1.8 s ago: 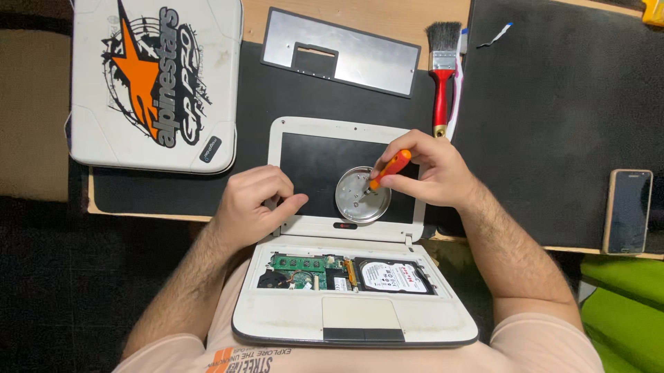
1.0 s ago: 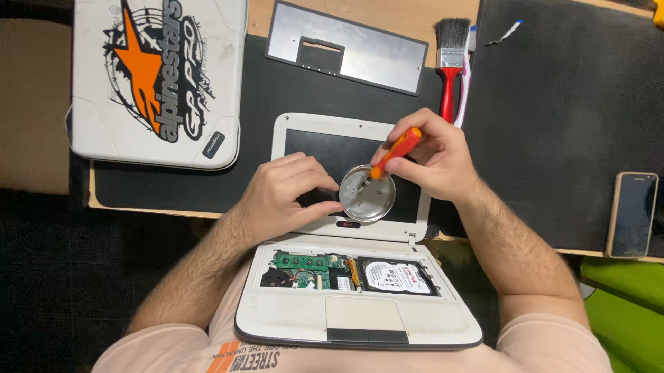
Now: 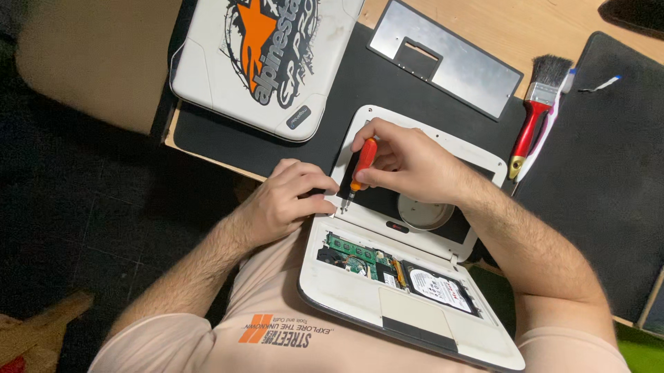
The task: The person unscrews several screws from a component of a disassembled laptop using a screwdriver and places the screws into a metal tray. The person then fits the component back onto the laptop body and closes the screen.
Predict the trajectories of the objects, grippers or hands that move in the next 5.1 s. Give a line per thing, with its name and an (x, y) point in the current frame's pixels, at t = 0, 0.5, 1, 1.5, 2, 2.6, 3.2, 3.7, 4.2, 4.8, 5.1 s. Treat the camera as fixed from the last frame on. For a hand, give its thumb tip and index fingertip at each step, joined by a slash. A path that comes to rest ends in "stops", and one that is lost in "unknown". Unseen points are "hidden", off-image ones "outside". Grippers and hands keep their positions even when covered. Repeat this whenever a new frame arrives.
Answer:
red and orange screwdriver: (361, 170) (355, 171) (356, 167) (360, 166) (360, 168) (359, 171) (358, 195) (357, 204) hidden hidden hidden
left hand: (325, 197)/(331, 210) (323, 201)/(336, 215) (325, 200)/(341, 213) (328, 207)/(339, 213) (326, 204)/(341, 213) (333, 214)/(338, 211) (327, 220)/(335, 213) (327, 218)/(330, 212) (331, 217)/(329, 212) (354, 221)/(350, 209) (350, 229)/(341, 219)
right hand: (358, 177)/(352, 152) (351, 181)/(345, 157) (352, 177)/(346, 153) (354, 174)/(350, 151) (356, 176)/(350, 152) (355, 181)/(350, 155) (356, 203)/(352, 192) (352, 207)/(354, 203) (349, 210)/(354, 209) (341, 215)/(356, 204) (346, 237)/(342, 234)

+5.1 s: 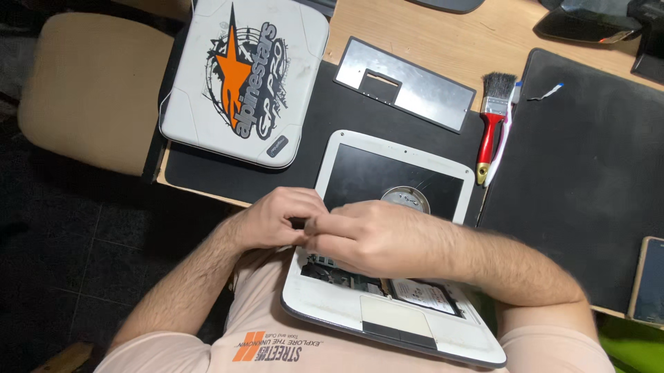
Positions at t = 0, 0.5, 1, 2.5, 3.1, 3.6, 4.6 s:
right hand: (320, 246)/(317, 244) (316, 255)/(304, 242) (324, 247)/(329, 243) (323, 242)/(328, 235) (320, 240)/(319, 236) (324, 244)/(322, 239) (323, 247)/(329, 246)

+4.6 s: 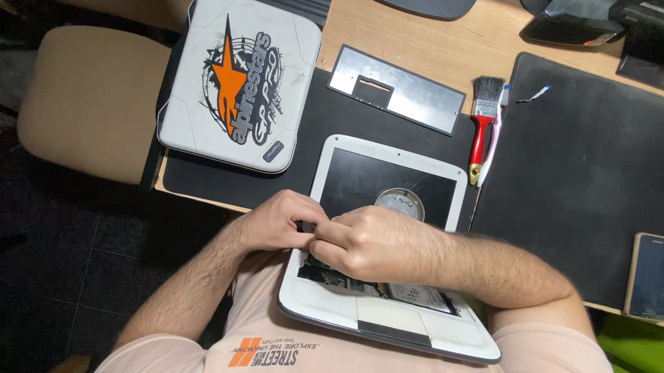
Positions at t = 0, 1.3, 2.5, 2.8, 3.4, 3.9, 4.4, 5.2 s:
red and orange screwdriver: hidden (447, 192) (445, 188) (440, 179) (362, 111) stops
left hand: (332, 241)/(319, 239) (392, 231)/(387, 197) (396, 226)/(389, 197) (396, 209)/(383, 192) (332, 168)/(319, 173) (334, 164)/(325, 151) (342, 171)/(329, 151) (351, 176)/(333, 154)
right hand: (319, 248)/(325, 247) (431, 196)/(444, 173) (433, 191)/(447, 168) (429, 185)/(441, 157) (352, 114)/(354, 92) (356, 117)/(360, 95) stops

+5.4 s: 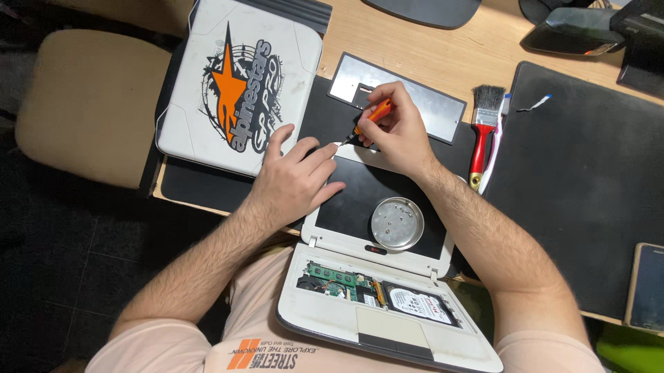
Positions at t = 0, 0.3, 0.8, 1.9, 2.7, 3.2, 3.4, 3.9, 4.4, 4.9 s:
red and orange screwdriver: (370, 118) (372, 116) (366, 122) (340, 135) (344, 133) (348, 128) (345, 132) (349, 128) (341, 125) (344, 131)
left hand: (348, 183)/(330, 166) (343, 181)/(330, 167) (343, 179)/(331, 165) (348, 140)/(334, 134) (342, 146)/(347, 133) (340, 143)/(345, 137) (342, 143)/(346, 138) (343, 142)/(347, 130) (341, 141)/(341, 132) (341, 143)/(347, 133)
right hand: (361, 123)/(369, 100) (361, 123)/(371, 95) (358, 126)/(367, 101) (341, 131)/(338, 124) (334, 134)/(340, 120) (334, 134)/(346, 117) (335, 138)/(339, 124) (337, 132)/(346, 117) (336, 134)/(340, 118) (337, 138)/(339, 121)

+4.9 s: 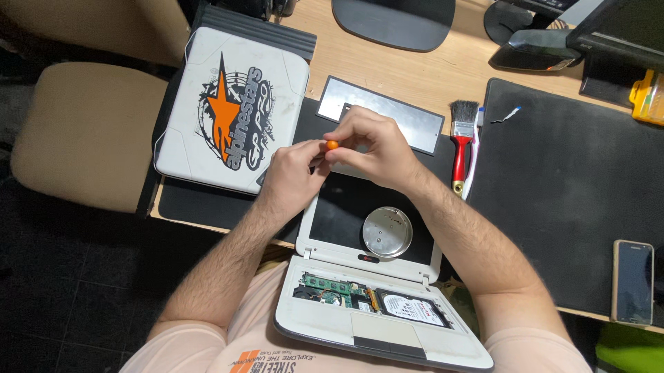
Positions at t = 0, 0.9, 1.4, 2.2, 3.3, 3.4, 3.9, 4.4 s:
right hand: (325, 153)/(327, 137) (322, 160)/(330, 144) (324, 150)/(332, 133) (328, 151)/(340, 135) (324, 154)/(324, 143) (325, 154)/(328, 141) (327, 149)/(335, 135) (324, 154)/(327, 138)

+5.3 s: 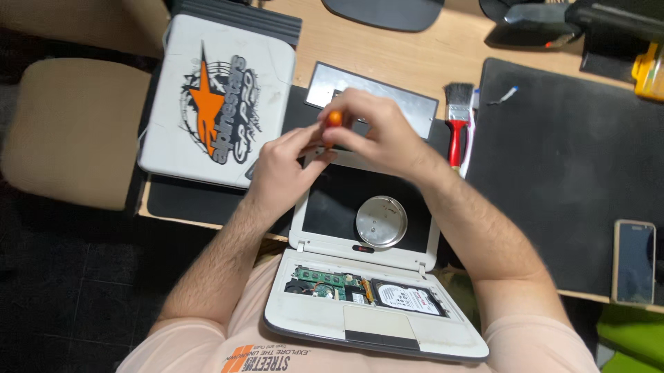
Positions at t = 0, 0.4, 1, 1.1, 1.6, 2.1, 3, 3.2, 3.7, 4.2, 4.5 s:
red and orange screwdriver: (333, 124) (411, 187) (460, 192) (496, 190) (540, 218) (462, 267) (460, 223) (458, 218) (465, 204) (474, 237) (480, 248)
round metal screw tray: (381, 222) (381, 222) (434, 210) (465, 205) (495, 202) stops
small white laptop with grey lid: (364, 258) (364, 258) (364, 258) (364, 258) (361, 256) (365, 259) (359, 190) (363, 185) (370, 174) (366, 204) (362, 204)
left hand: (330, 150)/(328, 128) (346, 185)/(339, 191) (326, 189)/(323, 201) (317, 197)/(320, 196) (300, 219)/(285, 175) (306, 224)/(292, 178) (296, 169)/(276, 114) (303, 163)/(279, 111) (304, 141)/(284, 76) (273, 165)/(290, 199) (337, 118)/(340, 113)
right hand: (320, 132)/(318, 114) (399, 201)/(401, 185) (456, 202)/(451, 186) (488, 197)/(483, 184) (514, 211)/(529, 218) (450, 264)/(442, 268) (437, 212)/(446, 218) (434, 206)/(446, 210) (436, 192)/(454, 198) (450, 221)/(460, 236) (450, 225)/(470, 240)

